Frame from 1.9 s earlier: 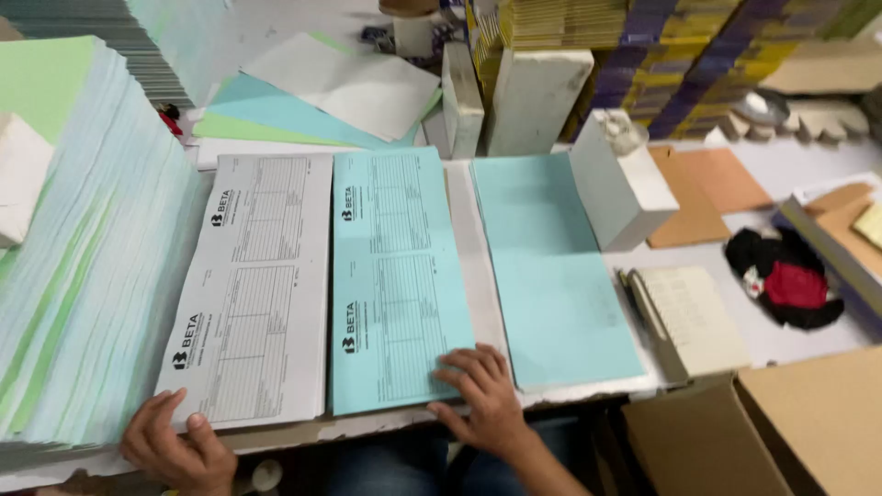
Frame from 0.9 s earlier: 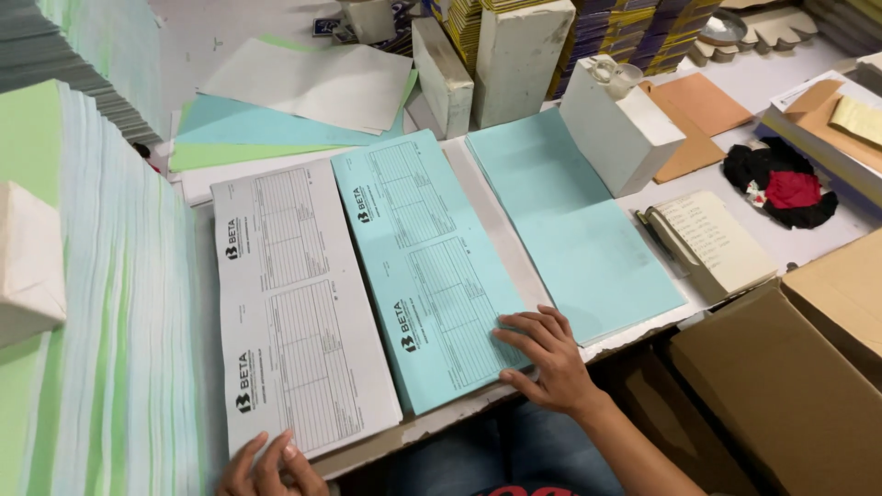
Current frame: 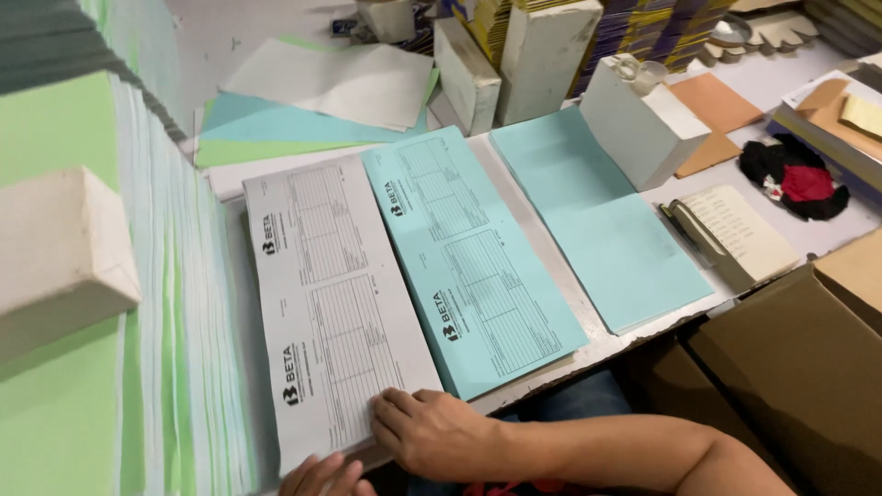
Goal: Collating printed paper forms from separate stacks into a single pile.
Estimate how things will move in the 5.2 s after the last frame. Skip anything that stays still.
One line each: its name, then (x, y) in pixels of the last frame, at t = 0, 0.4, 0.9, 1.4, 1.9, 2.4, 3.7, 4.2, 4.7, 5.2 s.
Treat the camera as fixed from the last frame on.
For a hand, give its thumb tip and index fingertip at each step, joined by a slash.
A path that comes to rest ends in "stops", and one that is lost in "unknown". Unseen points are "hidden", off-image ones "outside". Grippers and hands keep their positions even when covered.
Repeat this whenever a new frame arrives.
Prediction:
bunch of white and blue printed forms: (335, 300) (356, 284) (481, 250) (503, 251) (513, 246) (397, 237) (347, 294) (438, 266) (497, 254) (508, 179)
left hand: (361, 480)/(353, 463) (525, 489)/(516, 467) (561, 442)/(569, 438) (491, 397)/(548, 410) (515, 426)/(557, 411) (501, 382)/(539, 379) (476, 379)/(507, 372) (511, 408)/(549, 413) (555, 432)/(554, 416) (371, 465)/(370, 445)
right hand: (399, 445)/(381, 413) (418, 365)/(414, 350) (557, 404)/(548, 365) (602, 368)/(593, 359) (607, 286)/(601, 259) (399, 427)/(395, 374) (407, 396)/(410, 385) (536, 415)/(546, 383) (571, 380)/(570, 367) (550, 281)/(512, 256)

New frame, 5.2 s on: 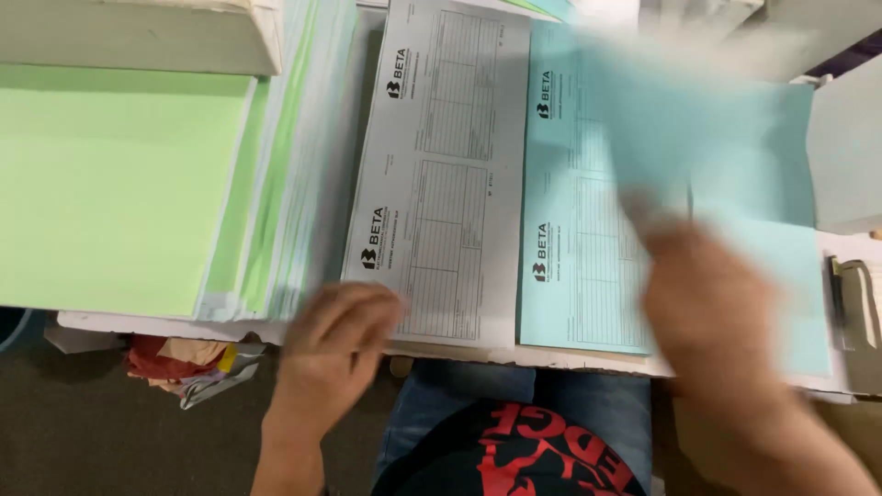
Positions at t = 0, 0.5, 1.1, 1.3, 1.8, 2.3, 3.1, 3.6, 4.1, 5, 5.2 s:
bunch of white and blue printed forms: (689, 124) (452, 165) (555, 191) (585, 184) (604, 193) (769, 134) (567, 190) (625, 196) (616, 169) (545, 163) (597, 199)
left hand: (407, 339)/(414, 321) (391, 314)/(394, 298) (428, 342)/(436, 320) (435, 327)/(429, 323) (441, 338)/(410, 321) (436, 325)/(417, 314) (436, 336)/(435, 319) (435, 314)/(424, 312) (441, 311)/(426, 306) (455, 324)/(454, 282) (446, 340)/(445, 304)
right hand: (674, 260)/(647, 213) (469, 328)/(461, 319) (635, 352)/(626, 328) (620, 359)/(639, 348) (641, 347)/(636, 331) (817, 236)/(866, 186) (619, 332)/(630, 319) (628, 344)/(629, 326) (673, 309)/(677, 301) (671, 241)/(635, 214) (644, 347)/(631, 308)

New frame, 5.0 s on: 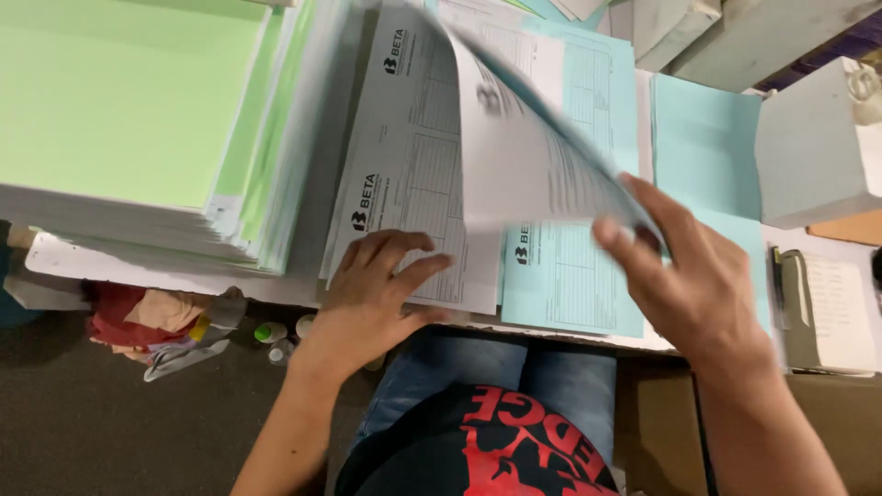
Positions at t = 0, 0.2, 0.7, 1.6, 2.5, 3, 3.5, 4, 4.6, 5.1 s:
bunch of white and blue printed forms: (537, 145) (578, 191) (622, 174) (610, 202) (618, 187) (625, 207) (626, 215) (584, 105) (573, 170) (567, 177)
left hand: (440, 299)/(443, 256) (427, 319)/(429, 284) (426, 303)/(427, 287) (426, 308)/(424, 290) (432, 311)/(433, 302) (419, 311)/(412, 310) (428, 311)/(414, 300) (433, 292)/(429, 286) (444, 335)/(452, 296) (424, 298)/(422, 293)
right hand: (646, 224)/(617, 193) (614, 332)/(604, 293) (657, 297)/(630, 264) (596, 358)/(592, 350) (606, 347)/(611, 320) (610, 350)/(604, 329) (652, 315)/(657, 300) (577, 264)/(569, 232) (628, 290)/(606, 285) (633, 331)/(621, 315)

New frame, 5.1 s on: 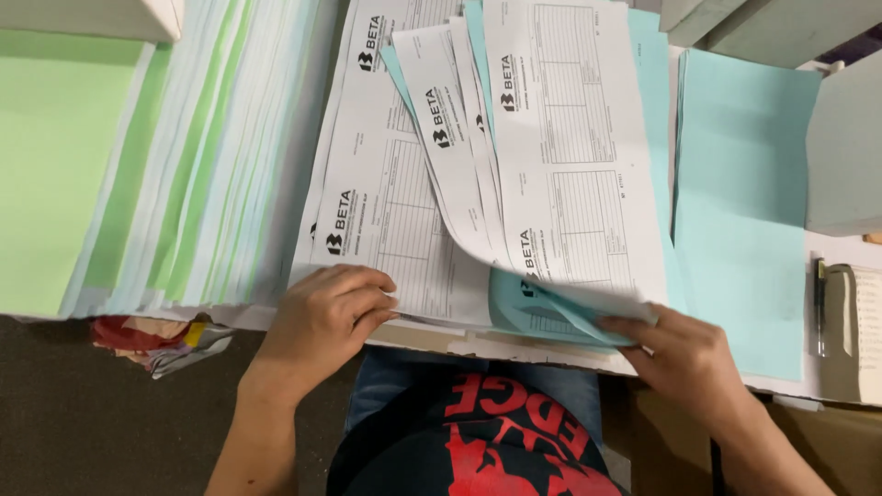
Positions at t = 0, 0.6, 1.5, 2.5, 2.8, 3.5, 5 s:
bunch of white and blue printed forms: (558, 165) (566, 170) (502, 144) (609, 168) (718, 161) (538, 120) (710, 86)
left hand: (387, 309)/(385, 303) (394, 320)/(381, 310) (432, 295)/(423, 265) (391, 310)/(380, 301) (394, 308)/(390, 299) (432, 312)/(419, 288) (396, 328)/(369, 313)
right hand: (622, 340)/(611, 322) (640, 306)/(637, 318) (502, 260)/(490, 250) (596, 321)/(611, 310) (786, 250)/(870, 202) (500, 257)/(494, 237) (771, 190)/(794, 116)

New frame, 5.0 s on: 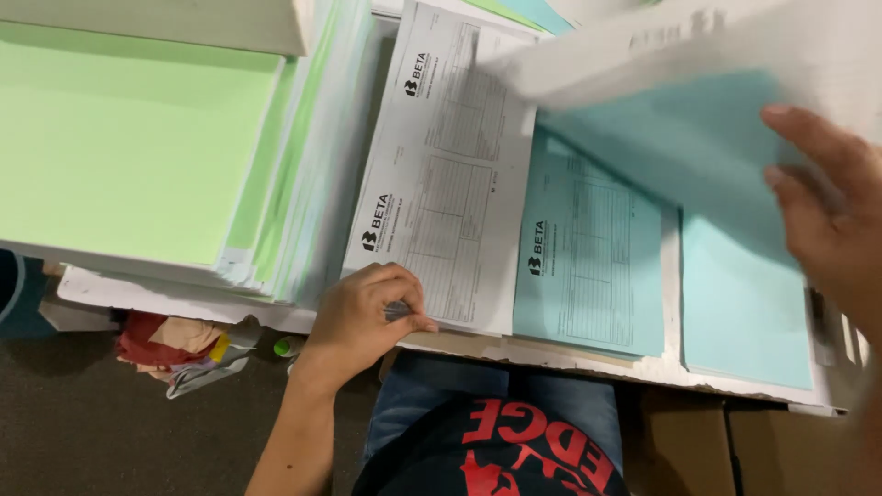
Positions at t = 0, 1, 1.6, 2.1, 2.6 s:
bunch of white and blue printed forms: (703, 110) (559, 194) (593, 177) (634, 156) (714, 115)
left hand: (435, 328)/(410, 315) (453, 301)/(444, 256) (452, 285)/(440, 238) (523, 111)/(420, 8) (483, 42)/(431, 17)
right hand: (763, 191)/(774, 131) (614, 336)/(604, 301) (625, 295)/(635, 275) unknown

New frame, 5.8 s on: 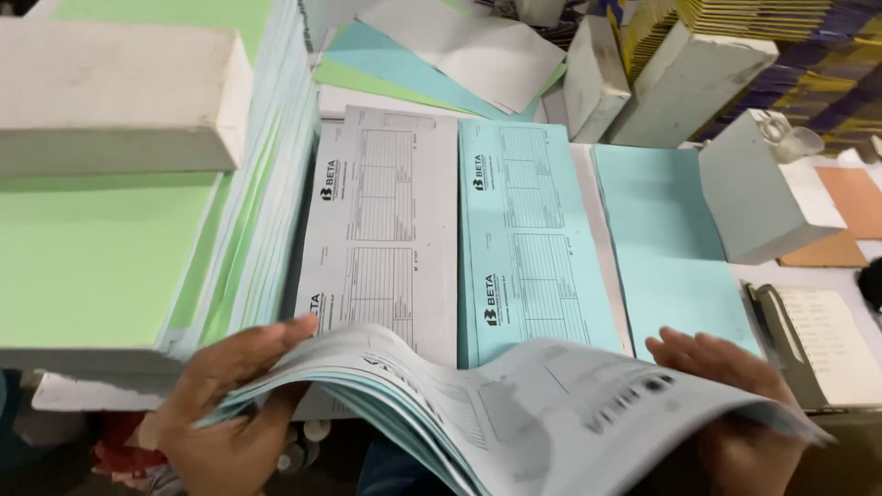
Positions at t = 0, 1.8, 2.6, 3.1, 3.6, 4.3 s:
bunch of white and blue printed forms: (503, 406) (667, 169) (649, 105) (593, 150) (663, 273) (657, 251)
left hand: (307, 368)/(290, 325) (593, 33)/(564, 71) (567, 155)/(541, 116) (515, 179)/(509, 154) (611, 263)/(599, 226) (626, 260)/(606, 208)
right hand: (667, 430)/(674, 408) (792, 111)/(807, 102) (653, 181)/(672, 150) (617, 202)/(644, 179) (713, 273)/(766, 236) (602, 337)/(613, 321)

